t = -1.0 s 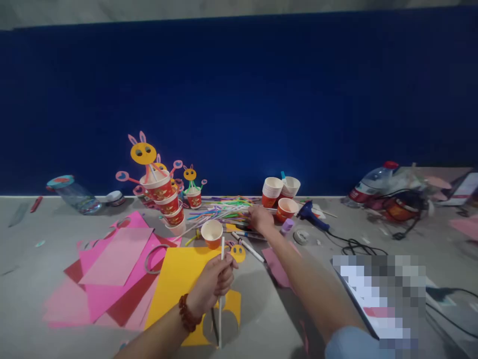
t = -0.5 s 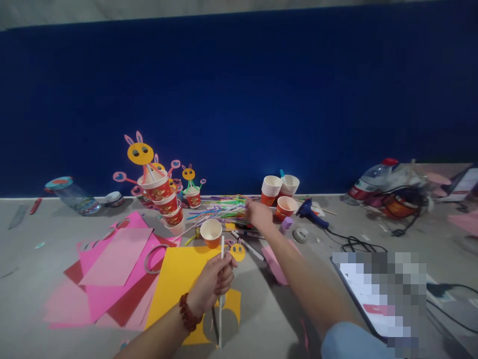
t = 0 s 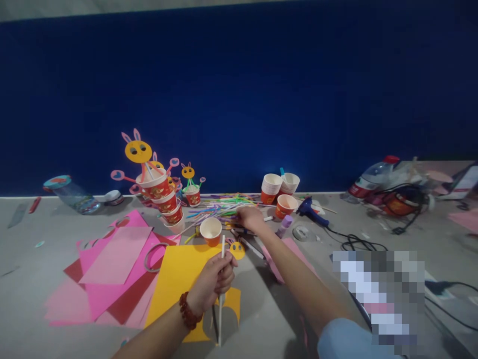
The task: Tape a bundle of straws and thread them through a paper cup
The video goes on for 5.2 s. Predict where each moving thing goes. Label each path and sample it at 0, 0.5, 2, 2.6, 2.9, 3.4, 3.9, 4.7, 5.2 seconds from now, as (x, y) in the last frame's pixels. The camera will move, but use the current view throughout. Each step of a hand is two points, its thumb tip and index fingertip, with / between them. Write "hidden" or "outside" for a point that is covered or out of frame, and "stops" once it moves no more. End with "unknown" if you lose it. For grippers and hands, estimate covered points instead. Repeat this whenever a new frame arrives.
white straw: (221, 290) (221, 289) (231, 278) (235, 274) (230, 293) (226, 295) (229, 289) (235, 297) (240, 300)
purple straw: hidden (243, 194) (259, 262) (258, 250) (251, 260) (250, 265) (252, 265) (258, 253) (260, 282)
left hand: (231, 254)/(234, 265) (231, 253)/(233, 264) (246, 270)/(239, 269) (248, 265)/(242, 267) (243, 260)/(240, 264) (244, 264)/(239, 269) (246, 269)/(241, 271) (251, 275)/(244, 276) (263, 283)/(255, 286)
right hand: (240, 217)/(239, 216) (252, 197)/(248, 195) (245, 273)/(249, 275) (246, 261)/(251, 265) (249, 266)/(242, 261) (250, 270)/(243, 271) (260, 258)/(256, 262) unknown

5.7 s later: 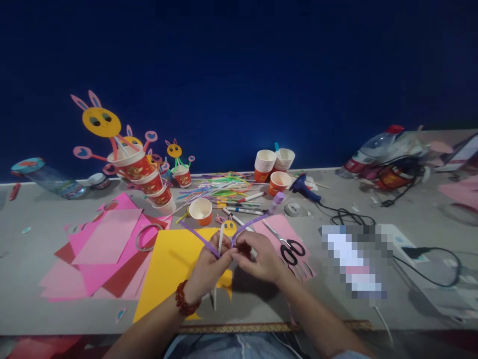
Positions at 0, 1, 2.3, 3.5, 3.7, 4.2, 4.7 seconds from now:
white straw: (218, 261) (221, 259) hidden (233, 279) (236, 284) (217, 254) (217, 248)
purple straw: (226, 252) (227, 252) (228, 248) (239, 248) (244, 249) (245, 244) (233, 249)
right hand: (234, 254)/(239, 254) (236, 251)/(236, 257) (239, 250)/(241, 250) (243, 244)/(243, 250) (243, 246)/(239, 251) (238, 242)/(250, 254) (228, 255)/(248, 264)

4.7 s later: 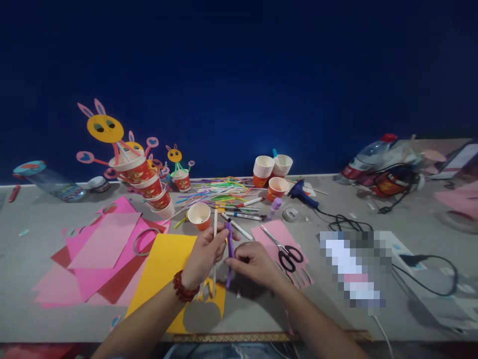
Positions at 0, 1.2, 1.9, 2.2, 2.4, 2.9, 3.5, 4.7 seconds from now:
white straw: (215, 253) (220, 267) (232, 270) (233, 269) (232, 265) (229, 265) (228, 260) (226, 259)
purple straw: (231, 254) (238, 266) (247, 255) (250, 248) (253, 242) (253, 243) (247, 248) (248, 245)
left hand: (229, 228)/(233, 236) (246, 251)/(247, 258) (251, 259)/(250, 268) (251, 260)/(252, 268) (247, 255)/(249, 266) (247, 257)/(247, 264) (252, 257)/(246, 264) (247, 252)/(245, 263)
right hand: (226, 260)/(246, 270) (242, 238)/(245, 241) (252, 227)/(250, 232) (257, 221)/(254, 228) (260, 221)/(257, 226) (261, 221)/(259, 226) (254, 230)/(256, 239) (257, 231)/(256, 239)

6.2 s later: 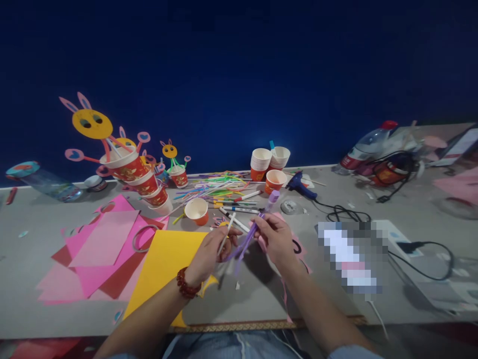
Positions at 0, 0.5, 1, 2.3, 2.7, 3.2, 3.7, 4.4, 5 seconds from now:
white straw: (220, 251) (224, 268) (228, 271) (234, 276) (235, 276) (234, 276) (231, 278) (223, 276) (210, 252)
purple straw: (247, 240) (234, 256) (233, 257) (233, 259) (233, 263) (235, 263) (232, 265) (225, 260) (216, 237)
clear tape roll: (288, 206) (288, 206) (288, 206) (288, 206) (288, 206) (288, 206) (288, 206) (286, 205) (246, 237)
left hand: (229, 228)/(240, 235) (239, 239)/(246, 242) (241, 242)/(243, 250) (241, 238)/(247, 247) (241, 240)/(244, 248) (242, 239)/(243, 250) (242, 242)/(241, 252) (237, 239)/(236, 249) (222, 240)/(228, 242)
right hand: (255, 217)/(254, 222) (236, 233)/(237, 235) (237, 232)/(242, 219) (232, 234)/(224, 237) (232, 235)/(224, 233) (233, 231)/(228, 238) (234, 234)/(230, 239) (289, 209)/(289, 208) (252, 249)/(250, 247)

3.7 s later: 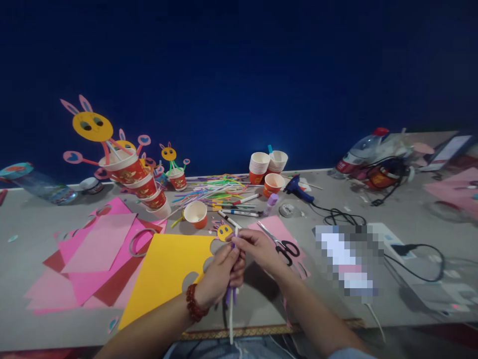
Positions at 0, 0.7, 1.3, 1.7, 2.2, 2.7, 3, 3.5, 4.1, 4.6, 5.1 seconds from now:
white straw: (232, 282) (224, 281) (211, 256) (215, 257) (216, 258) (216, 255) (216, 256) (214, 270) (217, 273) stops
purple straw: (233, 269) (225, 264) (217, 241) (222, 245) (223, 249) (224, 244) (223, 246) (221, 256) (220, 260) stops
clear tape roll: (287, 209) (285, 209) (247, 241) (240, 243) (239, 240) (240, 240) (252, 241) (255, 246) (259, 242) (250, 238) (249, 237)
left hand: (242, 246)/(241, 256) (237, 243)/(236, 253) (223, 244)/(229, 246) (233, 251)/(232, 242) (234, 251)/(234, 248) (231, 246)/(232, 244) (234, 246)/(233, 249) (238, 252)/(231, 254) (235, 240)/(235, 249) (237, 243)/(236, 249) (236, 243)/(239, 251)
right hand: (234, 238)/(230, 243) (288, 212)/(288, 212) (253, 253)/(251, 251) (245, 255)/(242, 250) (244, 253)/(239, 248) (242, 251)/(241, 249) (242, 249)/(244, 242) (244, 259)/(242, 256) (251, 245)/(248, 249) (236, 237)/(239, 243) (232, 234)/(239, 242)

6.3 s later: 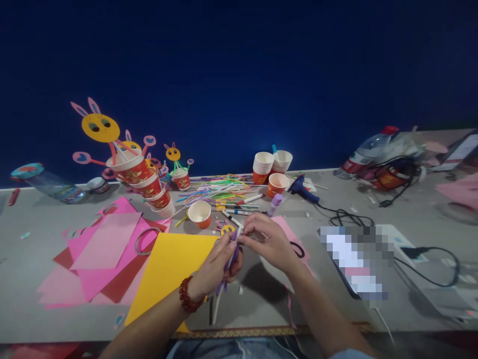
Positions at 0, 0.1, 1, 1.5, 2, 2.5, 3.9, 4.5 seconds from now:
white straw: (225, 271) (226, 271) (235, 280) (228, 268) (227, 264) (227, 264) (227, 267) (230, 263)
purple straw: (229, 262) (229, 261) (237, 266) (229, 264) (230, 258) (230, 258) (236, 259) (243, 262)
clear tape roll: (255, 236) (256, 236) (255, 237) (255, 237) (255, 238) (255, 238) (245, 237) (244, 241)
left hand: (236, 240)/(240, 248) (234, 238)/(239, 242) (236, 239)/(240, 243) (237, 237)/(238, 241) (235, 235)/(237, 246) (234, 237)/(237, 247) (235, 249)/(238, 262) (247, 259)/(246, 268)
right hand: (238, 236)/(245, 240) (238, 236)/(246, 240) (239, 236)/(243, 237) (241, 239)/(243, 239) (242, 240)/(242, 238) (241, 241)/(244, 241) (242, 254)/(244, 233) (243, 241)/(246, 235)

